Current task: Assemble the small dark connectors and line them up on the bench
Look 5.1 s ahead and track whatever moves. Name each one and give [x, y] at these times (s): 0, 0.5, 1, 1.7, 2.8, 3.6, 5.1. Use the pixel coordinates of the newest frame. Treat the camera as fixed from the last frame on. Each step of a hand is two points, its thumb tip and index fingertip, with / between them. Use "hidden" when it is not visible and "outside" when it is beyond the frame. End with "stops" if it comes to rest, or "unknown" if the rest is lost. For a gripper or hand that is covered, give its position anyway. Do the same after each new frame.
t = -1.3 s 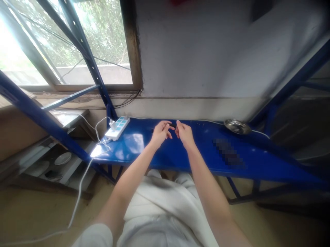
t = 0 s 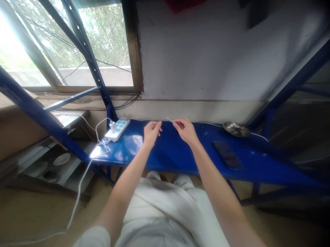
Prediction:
small dark connector: [173, 122] [169, 128] [173, 129] [179, 134] stops
left hand: [162, 122]/[161, 126] [167, 125]/[165, 128] [164, 130]/[164, 130] [162, 143]/[163, 145] [162, 143]/[163, 145] [162, 143]/[163, 145] [159, 132]/[159, 130]
right hand: [173, 123]/[172, 124] [166, 129]/[167, 132] [169, 130]/[170, 130] [178, 136]/[179, 137] [181, 136]/[180, 136] [181, 137]/[182, 136] [175, 140]/[174, 140]

